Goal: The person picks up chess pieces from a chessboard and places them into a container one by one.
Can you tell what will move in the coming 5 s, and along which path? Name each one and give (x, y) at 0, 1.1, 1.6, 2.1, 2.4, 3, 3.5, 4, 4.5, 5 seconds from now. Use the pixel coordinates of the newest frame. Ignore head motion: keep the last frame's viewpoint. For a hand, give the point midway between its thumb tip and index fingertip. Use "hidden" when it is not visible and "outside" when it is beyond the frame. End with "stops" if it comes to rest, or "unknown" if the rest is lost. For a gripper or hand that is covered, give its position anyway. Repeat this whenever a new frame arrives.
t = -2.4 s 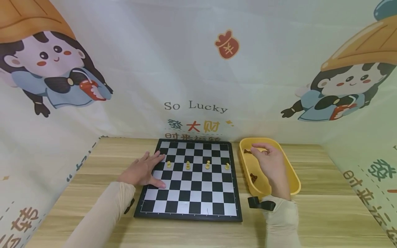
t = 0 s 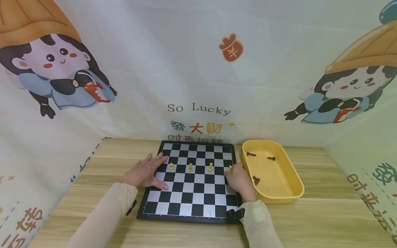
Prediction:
small cream chess piece: (230, 168) (230, 167) (229, 167) (228, 165) (227, 161) (234, 154) (244, 153) (263, 153) (268, 156) (256, 182)
right hand: (225, 165) (228, 165) (228, 165) (225, 162) (224, 158) (229, 151) (238, 151) (255, 152) (259, 154) (258, 153)

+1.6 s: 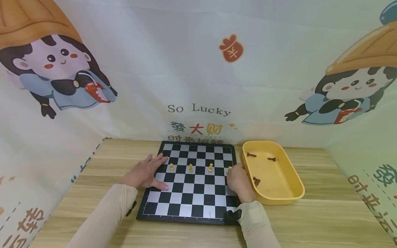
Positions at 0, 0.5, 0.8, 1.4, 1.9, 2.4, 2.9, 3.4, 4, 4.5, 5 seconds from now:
small cream chess piece: (230, 168) (229, 166) (228, 162) (234, 154) (244, 153) (263, 153) (269, 157) (256, 183) stops
right hand: (228, 166) (225, 163) (224, 159) (229, 152) (238, 152) (255, 152) (259, 155) (258, 154) (248, 154) (236, 153) (220, 156)

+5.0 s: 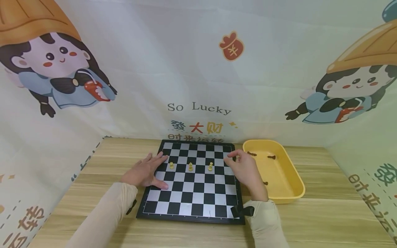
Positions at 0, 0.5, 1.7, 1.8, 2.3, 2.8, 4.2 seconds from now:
tall cream chess piece: (211, 166) (211, 166) (211, 166) (211, 166) (211, 166) (211, 166) (218, 156)
right hand: (220, 155) (211, 159) (205, 163) (205, 164) (204, 164) (204, 165) (211, 156)

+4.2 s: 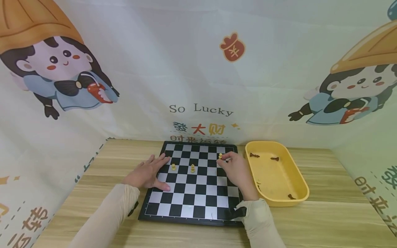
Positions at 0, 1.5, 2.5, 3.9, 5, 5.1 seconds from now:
tall cream chess piece: (220, 157) (253, 148) (269, 152) hidden hidden hidden
right hand: (213, 157) (242, 149) (257, 152) (235, 151) (197, 162) (194, 163)

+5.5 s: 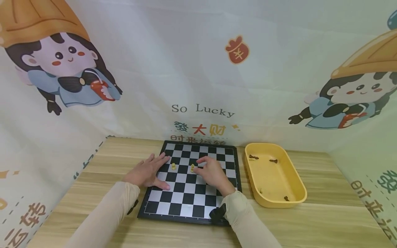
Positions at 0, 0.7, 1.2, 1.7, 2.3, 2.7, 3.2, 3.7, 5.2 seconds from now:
pointed cream chess piece: (192, 167) (193, 167) (193, 167) (192, 168) (192, 168) (193, 168) (201, 164) (209, 161) (244, 152)
right hand: (191, 163) (187, 167) (187, 167) (187, 168) (187, 168) (188, 168) (195, 163) (202, 159) (233, 152)

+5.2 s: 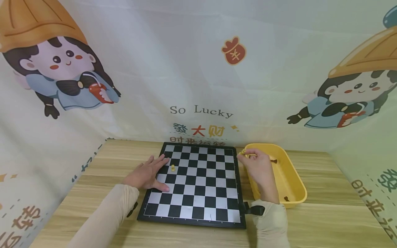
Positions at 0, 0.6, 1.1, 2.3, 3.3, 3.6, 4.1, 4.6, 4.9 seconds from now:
pointed cream chess piece: (243, 152) (253, 153) (264, 153) hidden hidden hidden hidden hidden hidden
right hand: (232, 152) (245, 152) (254, 152) (249, 151) (226, 152) (212, 155) (192, 158) (177, 161) (172, 161)

